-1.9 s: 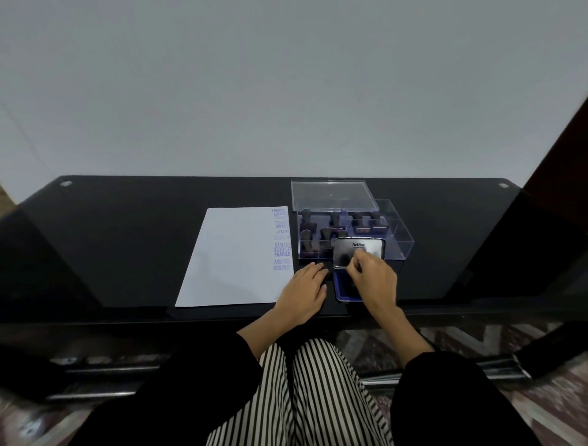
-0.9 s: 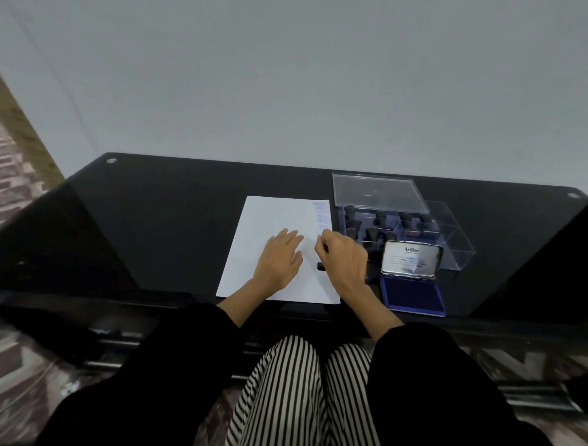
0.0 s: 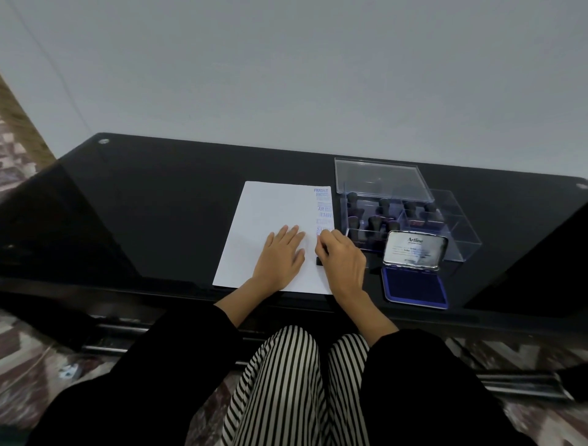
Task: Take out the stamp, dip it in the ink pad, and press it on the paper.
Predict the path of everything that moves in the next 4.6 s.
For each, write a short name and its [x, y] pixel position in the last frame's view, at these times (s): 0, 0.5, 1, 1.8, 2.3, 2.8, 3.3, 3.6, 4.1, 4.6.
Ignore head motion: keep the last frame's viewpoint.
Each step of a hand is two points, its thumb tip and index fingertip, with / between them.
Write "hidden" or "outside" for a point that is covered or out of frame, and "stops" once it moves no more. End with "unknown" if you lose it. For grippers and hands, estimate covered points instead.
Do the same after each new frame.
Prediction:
black rubber stamp with dark blue top: [322, 255] [322, 254] [323, 254] [321, 258] [322, 254] [323, 253] [363, 217] [385, 187] [378, 181] [374, 198]
left hand: [301, 247]/[302, 228] [302, 248]/[301, 228] [301, 247]/[301, 228] [302, 246]/[301, 227] [303, 247]/[302, 227] [302, 247]/[302, 228] [310, 229]/[312, 217] [336, 194]/[339, 183] [355, 182]/[358, 171] [356, 188]/[359, 174]
right hand: [323, 246]/[326, 254] [322, 256]/[324, 261] [324, 235]/[326, 245] [322, 255]/[325, 259] [323, 236]/[327, 246] [323, 234]/[327, 241] [360, 199]/[363, 217] [385, 174]/[391, 180] [380, 176]/[374, 167] [372, 194]/[375, 184]

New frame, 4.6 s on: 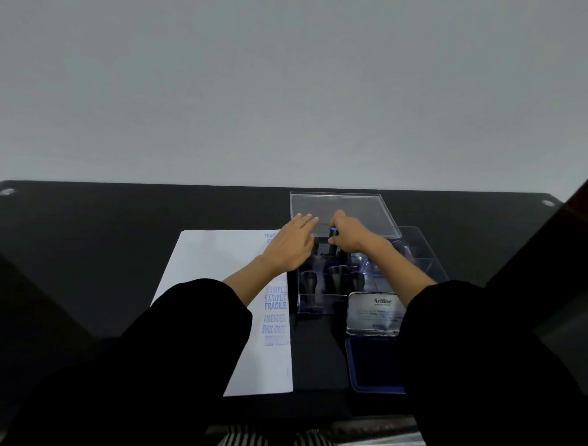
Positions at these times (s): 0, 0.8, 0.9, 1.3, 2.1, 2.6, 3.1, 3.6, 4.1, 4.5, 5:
black rubber stamp with light blue top: [309, 250] [309, 250] [309, 250] [315, 242] [381, 260] [404, 337] [395, 355] hidden hidden hidden hidden
left hand: [310, 234]/[313, 215] [306, 237]/[311, 216] [305, 237]/[311, 216] [308, 236]/[309, 216] [301, 281]/[299, 265] [295, 352]/[278, 314] [307, 337]/[305, 333] [335, 354]/[336, 316] stops
right hand: [330, 238]/[333, 224] [322, 243]/[329, 226] [318, 239]/[324, 226] [313, 241]/[322, 239] [370, 247]/[375, 237] [391, 325]/[399, 310] [375, 346]/[389, 340] [368, 317]/[371, 318] [373, 336]/[375, 345] [373, 358]/[383, 367] [377, 329]/[382, 343]

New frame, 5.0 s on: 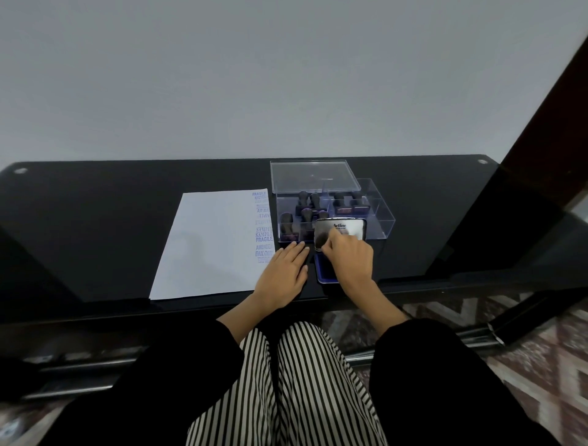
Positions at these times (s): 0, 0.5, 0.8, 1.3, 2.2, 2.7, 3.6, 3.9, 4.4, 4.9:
black rubber stamp with light blue top: hidden hidden hidden hidden hidden [329, 249] [265, 251] [262, 254] [261, 258] [259, 263]
left hand: [307, 263]/[307, 242] [305, 262]/[307, 244] [305, 262]/[307, 243] [305, 263]/[307, 243] [305, 262]/[308, 243] [305, 262]/[307, 243] [233, 234]/[239, 223] [243, 244]/[246, 228] [243, 250]/[245, 235] [243, 251]/[245, 234]
right hand: [336, 244]/[337, 249] [338, 249]/[338, 250] [336, 233]/[337, 244] [333, 259]/[336, 266] [332, 264]/[337, 269] [335, 229]/[337, 240] [255, 227]/[268, 234] [255, 231]/[266, 242] [258, 235]/[267, 246] [264, 251]/[266, 257]

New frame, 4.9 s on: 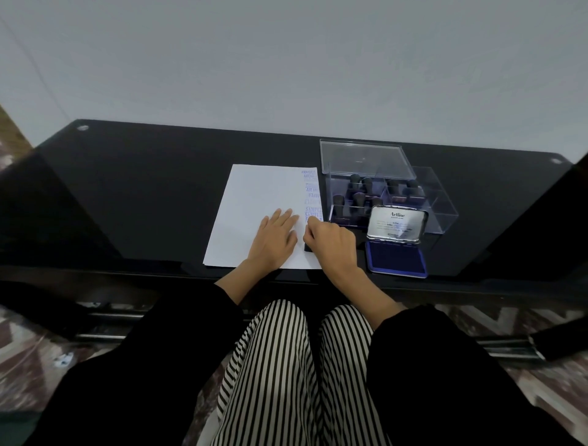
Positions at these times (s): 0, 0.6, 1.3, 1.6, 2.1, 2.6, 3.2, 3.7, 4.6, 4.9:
black rubber stamp with light blue top: [310, 243] [310, 242] [309, 243] [308, 246] [311, 239] [331, 211] [372, 150] [345, 167] [340, 182] [340, 182]
left hand: [293, 229]/[294, 212] [293, 229]/[294, 212] [293, 229]/[294, 212] [293, 229]/[295, 212] [293, 229]/[295, 213] [293, 230]/[294, 213] [324, 185]/[326, 173] [333, 172]/[331, 157] [334, 173]/[331, 157] [349, 172]/[348, 156]
right hand: [315, 232]/[319, 238] [315, 221]/[320, 233] [316, 222]/[318, 232] [311, 252]/[319, 243] [315, 220]/[319, 228] [328, 197]/[335, 211] [368, 140]/[375, 141] [337, 166]/[341, 160] [346, 167]/[350, 162] [371, 179]/[376, 180]

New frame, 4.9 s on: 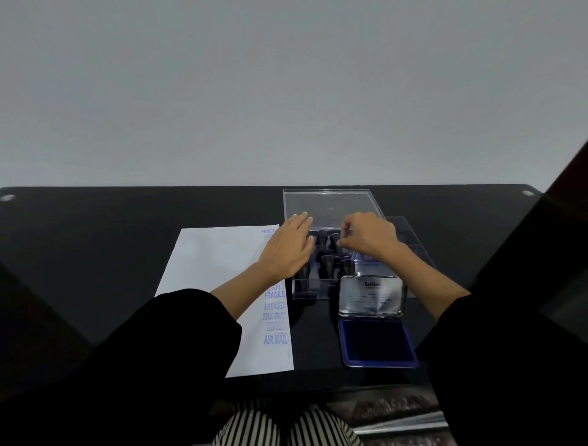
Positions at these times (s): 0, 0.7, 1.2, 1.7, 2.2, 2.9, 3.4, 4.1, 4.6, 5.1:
black rubber stamp with purple top: [347, 268] [345, 266] [344, 265] [379, 269] [387, 324] [376, 328] [379, 333] [375, 325] stops
left hand: [311, 234]/[310, 214] [327, 257]/[329, 237] [320, 255]/[320, 237] [320, 287]/[323, 261] [324, 335]/[328, 298] [330, 345]/[329, 310] [330, 347]/[329, 311] [330, 346]/[329, 310] [333, 348]/[330, 311] [335, 361]/[330, 312]
right hand: [338, 239]/[343, 240] [340, 252]/[338, 245] [333, 253]/[345, 235] [364, 256]/[373, 241] [371, 323]/[379, 301] [369, 320]/[377, 324] [374, 329]/[383, 340] [373, 318]/[380, 330] [374, 322]/[382, 333] [370, 315]/[378, 327]

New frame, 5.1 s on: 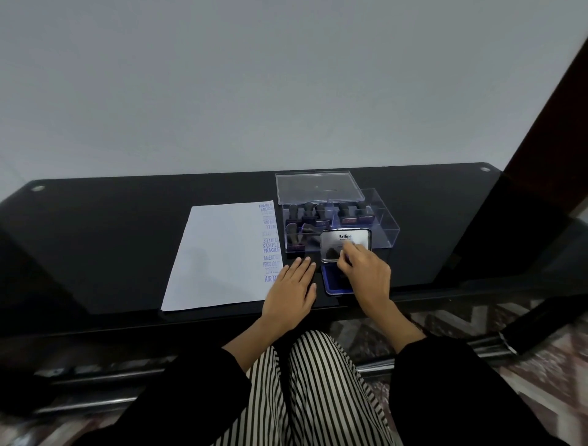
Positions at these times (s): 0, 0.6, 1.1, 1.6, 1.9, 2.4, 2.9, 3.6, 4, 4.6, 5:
black rubber stamp with purple top: [347, 263] [347, 261] [350, 265] [350, 264] [345, 253] [282, 261] [269, 271] [265, 276] [266, 280] [265, 273] [266, 271]
left hand: [316, 283]/[315, 258] [315, 280]/[313, 257] [315, 280]/[313, 257] [314, 280]/[313, 257] [302, 264]/[306, 249] [247, 256]/[246, 239] [249, 265]/[249, 248] stops
right hand: [345, 258]/[350, 264] [345, 256]/[350, 263] [346, 262]/[352, 268] [346, 257]/[351, 265] [343, 245]/[349, 252] [277, 243]/[286, 252] [265, 254]/[275, 261] [262, 269]/[270, 271] [269, 277]/[272, 281] [262, 255]/[268, 260] [261, 256]/[267, 261]

